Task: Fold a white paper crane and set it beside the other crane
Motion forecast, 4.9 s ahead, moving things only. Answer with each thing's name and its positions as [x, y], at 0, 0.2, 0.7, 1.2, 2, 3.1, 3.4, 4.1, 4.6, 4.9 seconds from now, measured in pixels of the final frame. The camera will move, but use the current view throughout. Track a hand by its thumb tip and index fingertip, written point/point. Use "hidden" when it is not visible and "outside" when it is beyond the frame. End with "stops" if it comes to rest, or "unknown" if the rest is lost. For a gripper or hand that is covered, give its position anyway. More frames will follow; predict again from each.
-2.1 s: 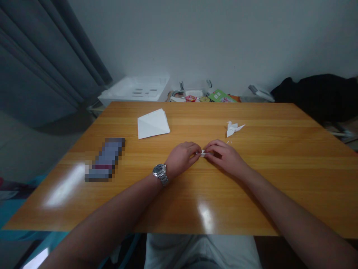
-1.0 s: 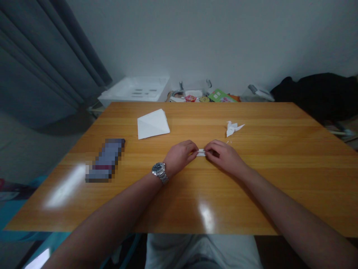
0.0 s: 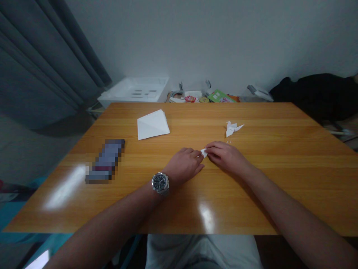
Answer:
left hand: [204, 166]/[202, 158] [204, 168]/[203, 157] [207, 170]/[204, 156] [206, 169]/[203, 157] [205, 161]/[207, 155] [200, 155]/[202, 148] [199, 155]/[200, 142] [199, 153]/[201, 148] [202, 154]/[203, 151] [199, 155]/[200, 153]
right hand: [208, 154]/[204, 154] [209, 158]/[201, 153] [208, 163]/[201, 151] [207, 159]/[200, 146] [208, 153]/[202, 148] [204, 155]/[201, 147] [204, 155]/[202, 147] [204, 156]/[201, 149] [204, 156]/[202, 152] [204, 156]/[204, 154]

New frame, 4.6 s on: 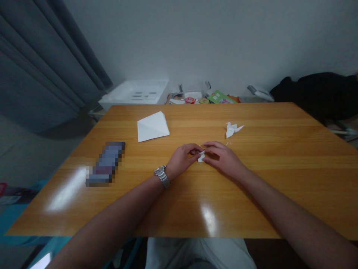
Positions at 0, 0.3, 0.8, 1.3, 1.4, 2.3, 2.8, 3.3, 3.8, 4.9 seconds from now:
left hand: [203, 156]/[203, 153] [200, 156]/[200, 154] [200, 157]/[200, 158] [201, 157]/[200, 157] [201, 157]/[201, 158] [201, 158]/[205, 157] [195, 160]/[202, 158] [195, 163]/[202, 156] [200, 162]/[201, 155] [198, 158]/[197, 157]

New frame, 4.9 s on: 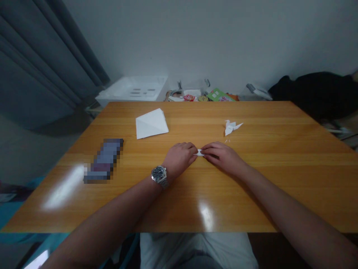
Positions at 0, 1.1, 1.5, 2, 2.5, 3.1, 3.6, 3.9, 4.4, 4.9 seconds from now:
left hand: [196, 155]/[196, 154] [199, 153]/[197, 154] [199, 154]/[199, 154] [200, 156]/[200, 156] [200, 155]/[200, 156] [199, 154]/[198, 147] [199, 153]/[198, 147] [199, 153]/[200, 147] [199, 155]/[199, 149] [199, 154]/[199, 150]
right hand: [206, 155]/[200, 156] [205, 154]/[202, 152] [206, 151]/[203, 151] [206, 151]/[203, 151] [204, 153]/[203, 151] [202, 153]/[201, 150] [203, 153]/[201, 147] [203, 153]/[201, 147] [203, 153]/[203, 146] [203, 153]/[204, 149]

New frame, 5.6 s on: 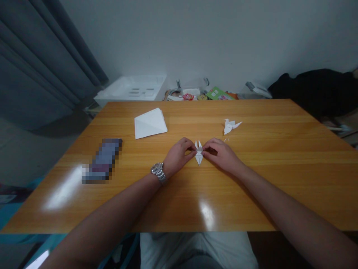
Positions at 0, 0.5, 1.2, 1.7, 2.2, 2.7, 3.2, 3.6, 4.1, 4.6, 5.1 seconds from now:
left hand: [196, 151]/[196, 152] [197, 152]/[197, 153] [200, 154]/[198, 154] [199, 154]/[197, 153] [199, 154]/[197, 154] [197, 158]/[198, 155] [196, 161]/[199, 153] [195, 154]/[193, 153] stops

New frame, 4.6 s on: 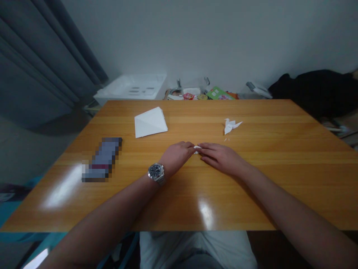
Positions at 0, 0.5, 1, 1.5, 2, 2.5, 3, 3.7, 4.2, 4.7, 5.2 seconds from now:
white folded origami paper: [197, 149] [197, 149] [197, 150] [196, 150] [195, 149] [196, 149] [199, 151] [200, 151] [202, 149] [206, 155] [209, 156]
left hand: [193, 153]/[195, 152] [194, 153]/[194, 152] [194, 153]/[194, 153] [194, 154]/[194, 154] [196, 165]/[197, 153] [197, 166]/[197, 152] [198, 158]/[196, 151] [198, 153]/[197, 153] [203, 150]/[198, 149] [200, 148]/[199, 144] [201, 151]/[198, 147]
right hand: [203, 158]/[197, 151] [203, 159]/[197, 153] [203, 160]/[197, 154] [202, 162]/[195, 155] [204, 162]/[194, 153] [204, 162]/[194, 153] [207, 156]/[198, 148] [206, 151]/[204, 152] [202, 151]/[202, 149] [203, 153]/[202, 155] [203, 153]/[202, 157]

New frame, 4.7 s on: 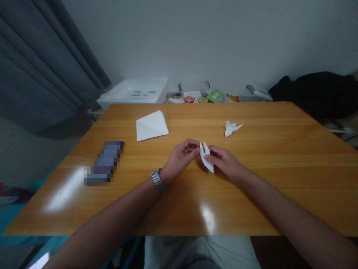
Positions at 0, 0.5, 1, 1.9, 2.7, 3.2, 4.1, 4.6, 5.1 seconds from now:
left hand: [201, 151]/[201, 147] [202, 154]/[199, 150] [201, 154]/[200, 152] [203, 154]/[203, 154] [206, 154]/[202, 153] [206, 154]/[202, 154] [201, 149]/[198, 150] stops

